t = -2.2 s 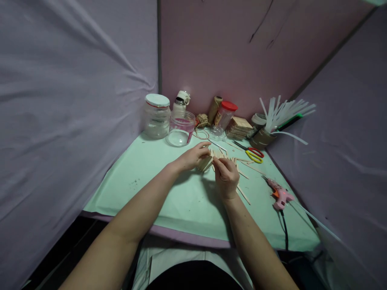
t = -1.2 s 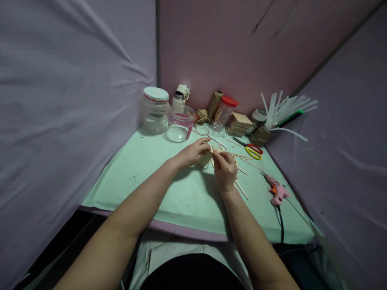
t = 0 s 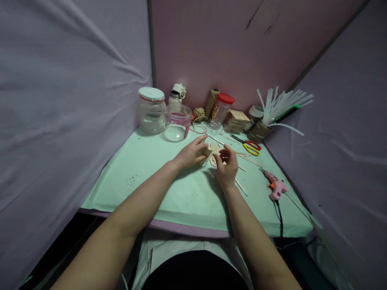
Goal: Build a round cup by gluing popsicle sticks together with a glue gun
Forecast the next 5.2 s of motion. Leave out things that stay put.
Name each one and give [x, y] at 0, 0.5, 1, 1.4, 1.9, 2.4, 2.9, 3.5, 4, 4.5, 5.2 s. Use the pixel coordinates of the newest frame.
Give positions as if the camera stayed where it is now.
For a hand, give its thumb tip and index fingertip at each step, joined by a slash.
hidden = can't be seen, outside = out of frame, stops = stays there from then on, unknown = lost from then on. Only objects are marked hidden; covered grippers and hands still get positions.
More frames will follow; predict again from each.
left hand: [206, 156]/[209, 151] [202, 166]/[204, 141] [203, 165]/[204, 150] [203, 165]/[203, 151] [203, 166]/[204, 153] [202, 168]/[204, 154] [197, 166]/[201, 153] [201, 162]/[202, 140] [197, 142]/[195, 135] [200, 147]/[201, 146] [220, 174]/[223, 173]
right hand: [216, 153]/[222, 144] [204, 162]/[209, 148] [205, 161]/[207, 150] [205, 161]/[207, 151] [205, 160]/[209, 154] [209, 154]/[213, 160] [237, 155]/[235, 156] [226, 161]/[224, 161] [223, 163]/[220, 167] [219, 164]/[220, 163] [235, 166]/[231, 165]

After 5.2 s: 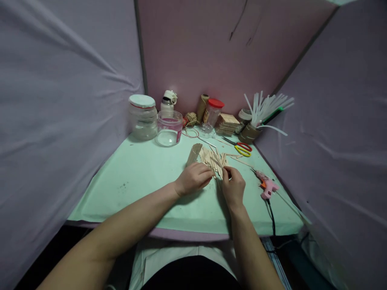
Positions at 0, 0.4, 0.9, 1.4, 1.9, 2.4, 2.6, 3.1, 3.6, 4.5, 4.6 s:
pink glue gun: [268, 185] [268, 185] [268, 185] [268, 185] [269, 185] [277, 174] [268, 179] [243, 194] [237, 195] stops
wooden popsicle stick: [223, 164] [225, 166] [220, 172] [220, 180] [218, 186] [217, 178] [213, 181] [206, 176] [207, 179] stops
left hand: [211, 177]/[214, 176] [209, 179]/[212, 180] [213, 177]/[216, 171] [216, 182]/[215, 180] [216, 186]/[219, 185] [217, 183]/[216, 182] [217, 183]/[214, 180] [210, 177]/[208, 174] stops
right hand: [226, 169]/[223, 168] [231, 168]/[229, 170] [228, 174]/[225, 177] [229, 176]/[227, 177] [261, 186]/[265, 196] [267, 182]/[267, 181] [265, 184]/[253, 184] [236, 202]/[228, 201] [232, 203]/[226, 203] [231, 204]/[226, 207] [231, 205]/[226, 208]

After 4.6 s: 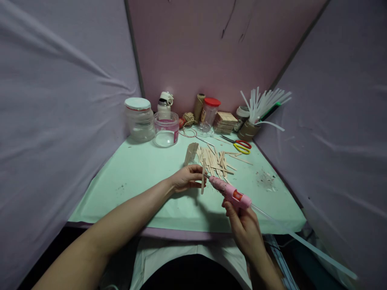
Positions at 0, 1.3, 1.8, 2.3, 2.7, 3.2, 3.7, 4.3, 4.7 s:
pink glue gun: [232, 193] [230, 202] [230, 203] [238, 200] [270, 180] [264, 187] stops
wooden popsicle stick: [203, 177] [201, 173] [200, 172] [198, 170] [200, 172] [205, 176] [206, 175] [197, 164] [197, 167]
left hand: [206, 177]/[204, 174] [204, 174]/[202, 171] [204, 172]/[202, 170] [201, 170]/[200, 168] [204, 172]/[201, 170] [208, 179]/[206, 175] [208, 176]/[211, 176] [186, 152]/[193, 149] [194, 155]/[196, 157]
right hand: [226, 202]/[222, 206] [224, 210]/[219, 193] [225, 212]/[220, 194] [235, 204]/[229, 206] [266, 176]/[264, 183] [249, 177]/[248, 177] [213, 166]/[213, 172] [206, 160]/[203, 162] [204, 162]/[201, 163]

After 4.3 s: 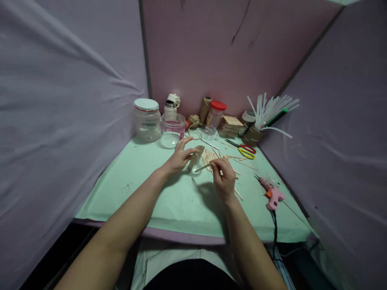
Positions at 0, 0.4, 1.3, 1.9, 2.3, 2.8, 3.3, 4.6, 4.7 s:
left hand: [192, 154]/[199, 151] [200, 158]/[202, 160] [200, 160]/[203, 162] [200, 160]/[203, 162] [200, 160]/[203, 162] [201, 160]/[203, 162] [201, 166]/[204, 163] [201, 168]/[205, 161] [201, 169]/[205, 160]
right hand: [212, 164]/[209, 165] [210, 166]/[207, 166] [206, 168]/[203, 169] [206, 167]/[203, 169] [206, 167]/[203, 163] [207, 166]/[204, 161] [207, 165]/[204, 159] stops

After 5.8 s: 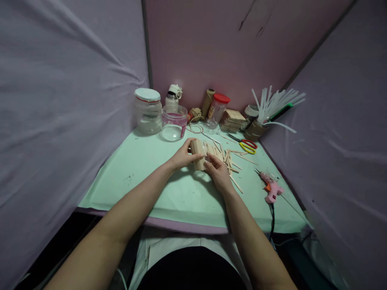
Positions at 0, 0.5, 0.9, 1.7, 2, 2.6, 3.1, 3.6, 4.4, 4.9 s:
round popsicle-stick cup around a small glass: [199, 155] [199, 154] [197, 154] [197, 155] [199, 157] [199, 158] [200, 158] [203, 156] [208, 157] [211, 157]
left hand: [203, 156]/[199, 142] [203, 154]/[197, 141] [202, 152]/[195, 141] [201, 155]/[197, 140] [203, 159]/[201, 141] [205, 161]/[204, 143] [204, 165]/[201, 135] [205, 166]/[205, 141] [208, 172]/[208, 151] [210, 174]/[209, 150]
right hand: [205, 161]/[206, 152] [206, 160]/[207, 152] [204, 163]/[207, 151] [202, 165]/[206, 150] [204, 164]/[209, 149] [204, 164]/[204, 152] [209, 161]/[219, 146] [208, 161]/[213, 149] [217, 155]/[220, 148] [210, 158]/[215, 147]

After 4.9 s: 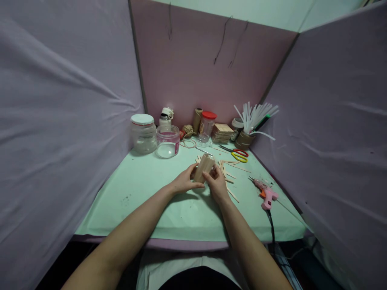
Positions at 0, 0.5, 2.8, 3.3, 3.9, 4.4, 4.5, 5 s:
left hand: [204, 187]/[202, 163] [204, 186]/[203, 167] [195, 156]/[203, 161] [193, 156]/[201, 164] unknown
right hand: [203, 171]/[208, 161] [204, 171]/[208, 161] [197, 177]/[203, 164] [194, 179]/[200, 170] [196, 183]/[204, 169] [240, 179]/[237, 176] [238, 181]/[235, 180] [217, 194]/[217, 199]

